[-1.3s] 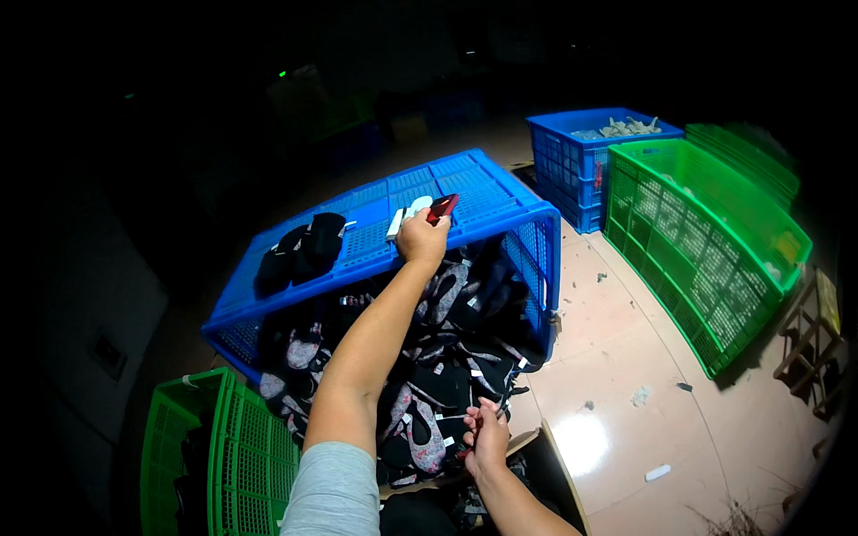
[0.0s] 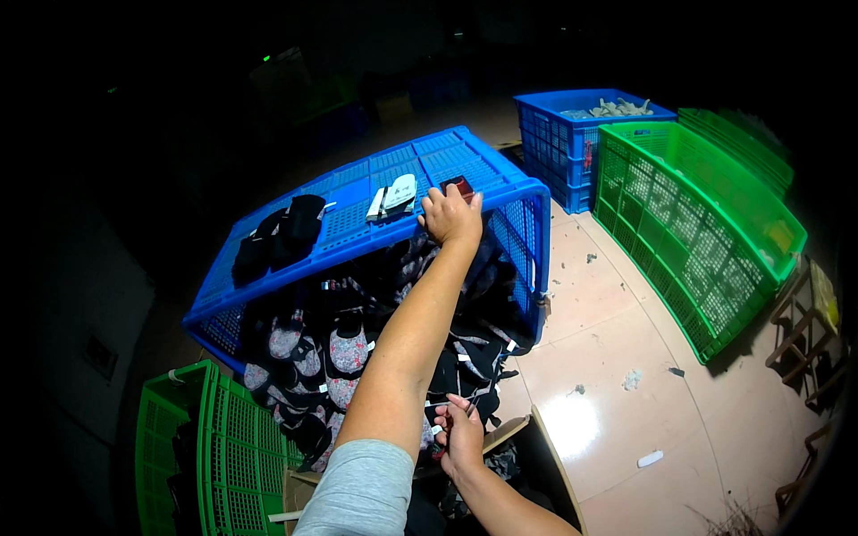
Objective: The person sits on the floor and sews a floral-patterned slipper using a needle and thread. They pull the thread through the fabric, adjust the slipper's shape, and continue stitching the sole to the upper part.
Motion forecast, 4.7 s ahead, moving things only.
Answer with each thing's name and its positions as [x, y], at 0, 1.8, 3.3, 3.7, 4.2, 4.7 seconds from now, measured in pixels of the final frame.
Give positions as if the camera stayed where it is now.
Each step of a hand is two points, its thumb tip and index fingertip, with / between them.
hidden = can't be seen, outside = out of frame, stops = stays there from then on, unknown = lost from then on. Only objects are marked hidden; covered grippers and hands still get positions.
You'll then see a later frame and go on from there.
left hand: [479, 198]/[454, 194] outside outside/[355, 535] outside/[383, 532] [439, 534]/[447, 532] outside
right hand: [451, 405]/[450, 397] outside outside outside outside outside

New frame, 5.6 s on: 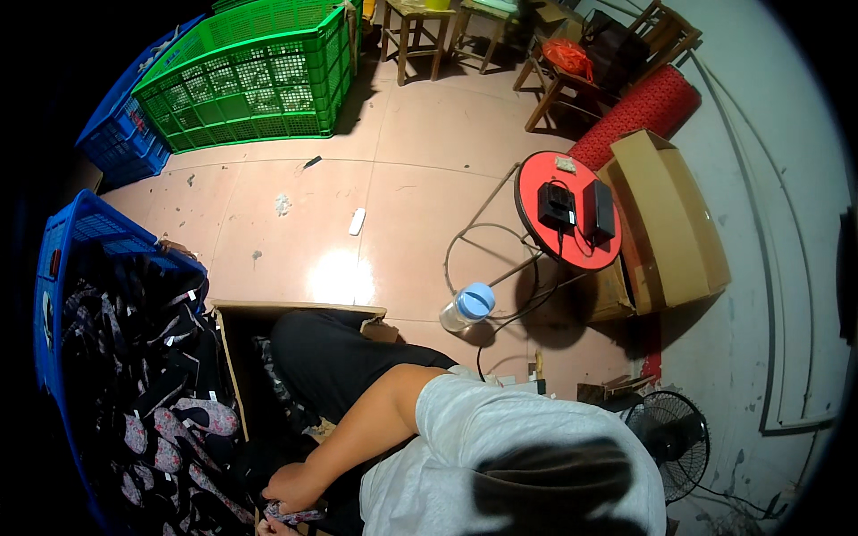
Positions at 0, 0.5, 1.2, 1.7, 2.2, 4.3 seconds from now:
black slipper with floral lining: [284, 507] [278, 503] [266, 488] [268, 489] [268, 482] [268, 490]
small thread scissors: hidden hidden [249, 463] [251, 462] [264, 457] [280, 451]
left hand: [268, 514]/[269, 516] [270, 518]/[268, 518] [296, 500]/[284, 503] [294, 499]/[284, 504] [287, 494]/[288, 508] [279, 510]/[268, 511]
right hand: [288, 512]/[280, 500] [272, 504]/[264, 491] [252, 483]/[258, 480] [252, 484]/[253, 476] [259, 474]/[262, 465] [285, 463]/[282, 456]

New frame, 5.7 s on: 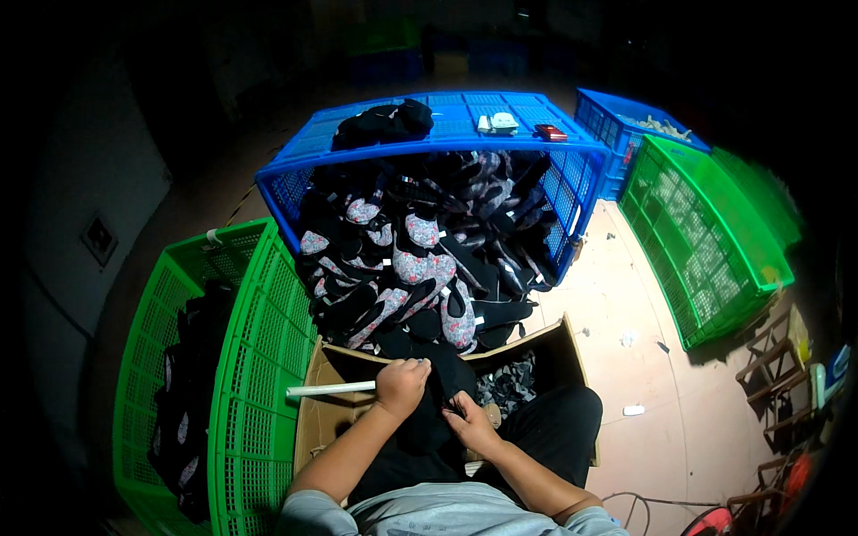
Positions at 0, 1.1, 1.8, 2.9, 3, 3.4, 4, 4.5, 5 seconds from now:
black slipper with floral lining: [442, 382] [440, 374] [439, 433] [441, 447] [442, 447] [449, 453] [451, 454] [450, 452] [426, 427]
small thread scissors: [456, 409] [464, 418] [488, 434] [485, 427] [485, 427] [484, 431] [482, 436] [480, 441] [488, 431]
left hand: [428, 370]/[426, 367] [427, 375]/[428, 373] [394, 386]/[412, 362] [456, 465]/[444, 413] [456, 466]/[456, 423] [469, 463]/[478, 422] [479, 472]/[485, 439] [481, 466]/[480, 418] [417, 415]/[385, 372]
right hand: [445, 413]/[450, 411] [449, 420]/[458, 423] [477, 446]/[475, 439] [480, 427]/[472, 437] [480, 426]/[474, 439] [471, 435]/[468, 444] [462, 447]/[461, 446] [462, 452]/[453, 436] [474, 440]/[476, 435]

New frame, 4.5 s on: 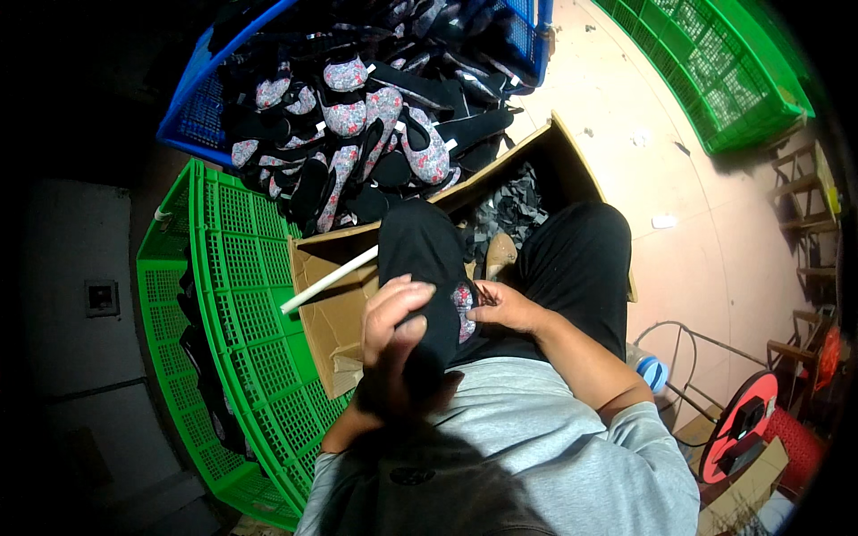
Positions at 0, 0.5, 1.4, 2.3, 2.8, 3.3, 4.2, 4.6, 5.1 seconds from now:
black slipper with floral lining: [437, 335] [402, 309] [407, 278] stops
small thread scissors: [485, 296] [490, 284] [502, 263] [497, 281] stops
left hand: [461, 367]/[423, 312] [371, 308]/[308, 272] [330, 268]/[327, 264] [319, 268]/[331, 251] [321, 264]/[335, 249] [321, 266]/[338, 253] stops
right hand: [467, 317]/[453, 298] [476, 299]/[478, 291] [492, 280]/[485, 269] [487, 309]/[471, 269] stops

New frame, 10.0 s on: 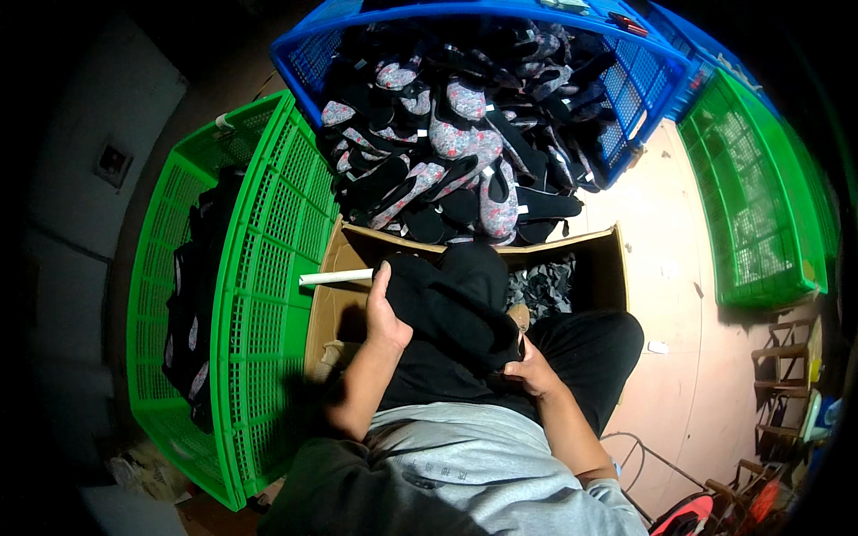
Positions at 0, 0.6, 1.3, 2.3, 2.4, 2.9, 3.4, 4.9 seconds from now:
black slipper with floral lining: [452, 314] [418, 346] [447, 366] [450, 331] [452, 331] [536, 317] [529, 314] [517, 316]
small thread scissors: [521, 350] [530, 336] [520, 345] hidden hidden hidden hidden [536, 339]
left hand: [387, 264]/[407, 259] [454, 307]/[449, 272] [491, 354]/[511, 320] [503, 347]/[504, 360] [509, 346]/[508, 359] [512, 286]/[547, 286] [508, 272]/[542, 275] [511, 289]/[529, 294]
right hand: [504, 371]/[496, 332] [524, 341]/[504, 322] [503, 348]/[494, 338] [537, 325]/[516, 332] [538, 323]/[517, 330] [513, 343]/[502, 339] [528, 355]/[502, 332] [511, 352]/[520, 318]

